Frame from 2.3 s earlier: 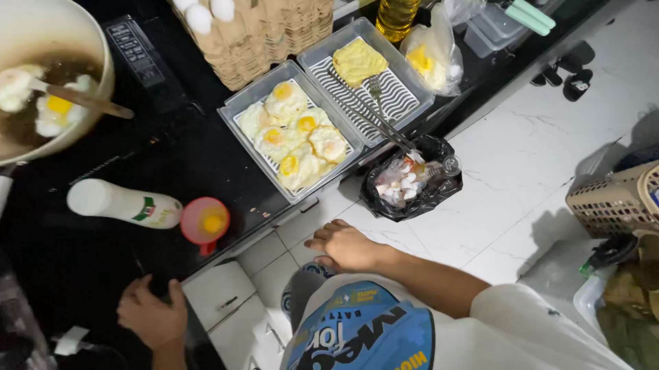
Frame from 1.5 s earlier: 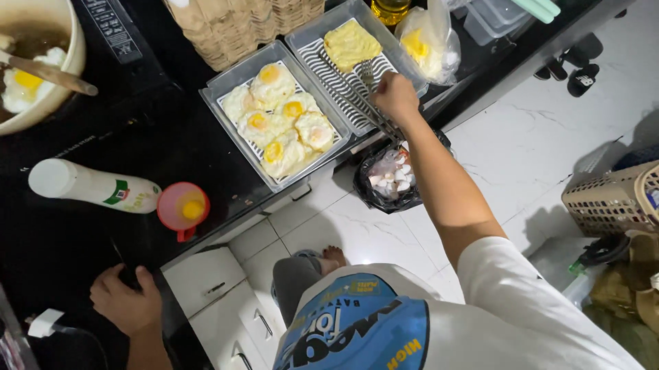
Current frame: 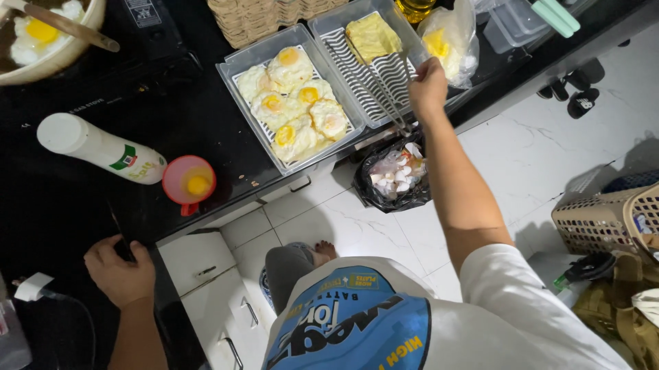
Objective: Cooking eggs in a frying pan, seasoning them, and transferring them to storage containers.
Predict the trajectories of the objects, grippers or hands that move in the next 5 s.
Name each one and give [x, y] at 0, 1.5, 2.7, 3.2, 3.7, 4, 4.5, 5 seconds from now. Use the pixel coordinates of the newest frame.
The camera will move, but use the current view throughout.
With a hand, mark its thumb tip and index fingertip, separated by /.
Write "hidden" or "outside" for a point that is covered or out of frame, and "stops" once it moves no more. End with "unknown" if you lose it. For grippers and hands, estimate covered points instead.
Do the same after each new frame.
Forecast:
metal fork: [406, 66] [413, 83] [409, 90] stops
white spatula with wooden handle: [60, 23] [60, 23] [60, 23] [60, 23] [18, 15] outside outside outside
left hand: [131, 245]/[117, 239] [132, 247]/[118, 242] [130, 247]/[117, 245] [129, 253]/[119, 245] [128, 253]/[122, 246] [130, 253]/[123, 245] [128, 252]/[120, 246] [121, 255]/[116, 248]
right hand: [420, 93]/[417, 74] [379, 118]/[379, 91] [291, 212]/[288, 206] [116, 87]/[86, 51] [92, 33]/[71, 24] outside outside outside

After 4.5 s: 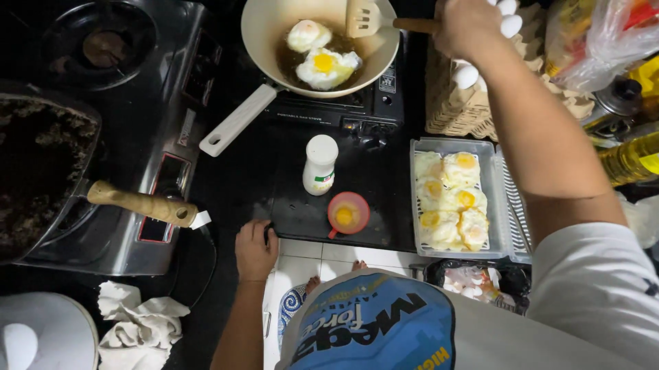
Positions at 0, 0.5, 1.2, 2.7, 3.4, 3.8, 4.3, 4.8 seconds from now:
white spatula with wooden handle: [402, 24] [374, 37] [340, 40] [368, 65] [368, 67] stops
fried egg with pale covered yolk: [308, 36] [308, 36] [286, 13] [319, 32] [321, 34] stops
white salt bottle with green label: [320, 165] [320, 165] [320, 165] [320, 165] [320, 165] [320, 165] [306, 159] [293, 161]
left hand: [270, 230]/[268, 221] [267, 229]/[267, 222] [267, 230]/[267, 223] [267, 233]/[266, 225] [266, 233]/[265, 226] [313, 192]/[284, 166] [326, 166]/[292, 152] [305, 190]/[260, 180]
right hand: [441, 35]/[450, 25] [423, 27]/[422, 25] [384, 58]/[385, 54] [404, 95]/[405, 92] [401, 99]/[404, 97] [399, 102]/[402, 100] stops

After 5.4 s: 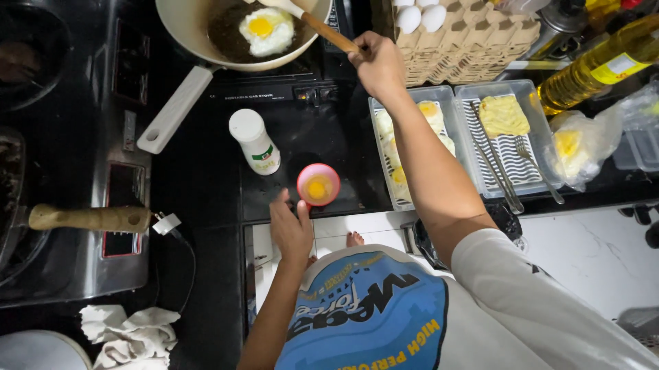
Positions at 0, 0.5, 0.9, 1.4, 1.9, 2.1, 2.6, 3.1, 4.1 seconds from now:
white spatula with wooden handle: [311, 21] [316, 19] [315, 18] [314, 22] [421, 39] [481, 97] [453, 144] [451, 139] outside
fried egg with pale covered yolk: outside outside outside outside [343, 9] [419, 56] [398, 119] [390, 121] [390, 121]
left hand: [300, 202]/[286, 191] [305, 205]/[301, 207] [315, 211]/[307, 212] [306, 199]/[303, 198] [304, 193]/[299, 191] [301, 193]/[298, 191] [299, 195]/[296, 192] [299, 195]/[296, 193] [300, 192]/[303, 198]
right hand: [352, 53]/[353, 51] [356, 54]/[356, 49] [354, 54]/[354, 51] [355, 55]/[356, 52] [478, 78]/[476, 72] [541, 130]/[542, 130] [501, 168]/[497, 161] [504, 163]/[497, 153] [439, 35]/[425, 17]

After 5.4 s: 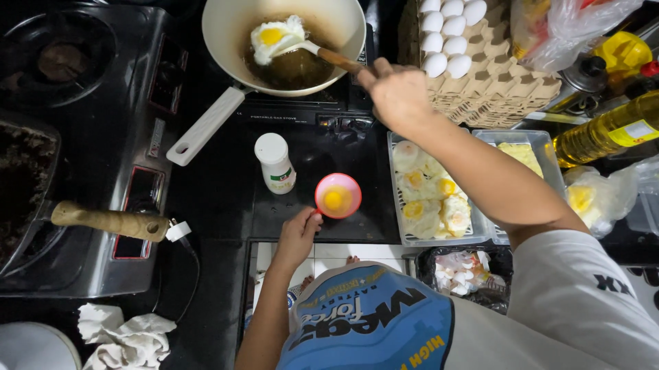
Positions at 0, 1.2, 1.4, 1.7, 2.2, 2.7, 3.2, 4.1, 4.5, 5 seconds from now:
white spatula with wooden handle: [325, 54] [346, 47] [345, 56] [350, 61] [345, 63] [336, 56] [330, 47] [334, 57] [316, 75] [313, 64]
left hand: [318, 215]/[321, 219] [324, 225]/[327, 229] [323, 227]/[325, 232] [322, 227]/[324, 231] [322, 227]/[323, 232] [325, 226]/[327, 231] [322, 226]/[324, 231] [320, 226]/[321, 233] stops
right hand: [381, 91]/[363, 72] [402, 87]/[370, 46] [399, 87]/[378, 63] [399, 84]/[358, 54] [401, 94]/[360, 59] [400, 96]/[369, 64] [390, 84]/[364, 57] [393, 91]/[344, 55] [361, 119]/[346, 105] [348, 113]/[333, 86]

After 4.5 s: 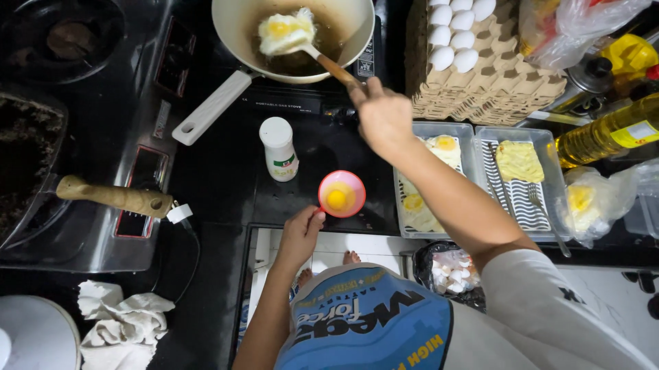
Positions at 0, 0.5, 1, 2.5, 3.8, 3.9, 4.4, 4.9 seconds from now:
fried egg with bright yellow yolk: [285, 32] [286, 22] [289, 19] [304, 6] stops
red plastic cup: [341, 194] [339, 195] [290, 164] [286, 43] outside stops
left hand: [322, 213]/[324, 217] [319, 216]/[322, 218] [259, 198]/[274, 209] [271, 28]/[271, 29] [286, 21]/[283, 15] [285, 20]/[281, 16] [285, 24]/[280, 19] [280, 24]/[278, 23]
right hand: [367, 107]/[353, 92] [354, 101]/[341, 73] [351, 113]/[340, 74] [415, 220]/[415, 203] [395, 222]/[394, 204] [394, 222]/[392, 205] stops

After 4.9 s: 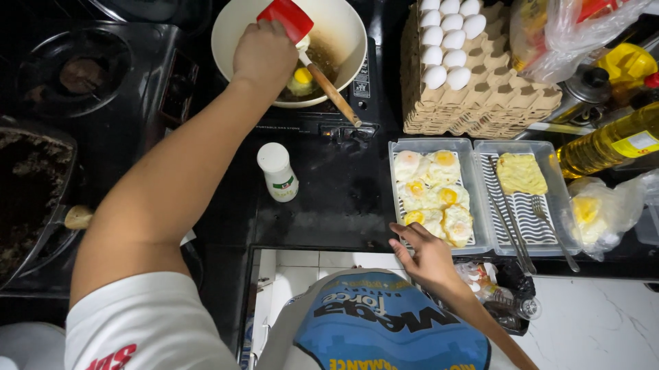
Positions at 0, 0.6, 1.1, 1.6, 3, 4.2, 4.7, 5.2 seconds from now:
red plastic cup: [286, 20] [261, 46] [268, 70] [359, 193] [331, 209] [346, 223] stops
whole white egg: [474, 27] [474, 27] [468, 25] [503, 20] [366, 201] [348, 201] stops
left hand: [278, 53]/[276, 52] [250, 39]/[235, 50] [239, 94]/[249, 110] [340, 202]/[338, 215] [311, 222]/[312, 224] [344, 213]/[345, 190] stops
right hand: [392, 243]/[390, 226] [487, 49]/[489, 41] [472, 36]/[466, 16] [496, 37]/[509, 6] [360, 209]/[373, 193] [350, 210]/[346, 186] stops

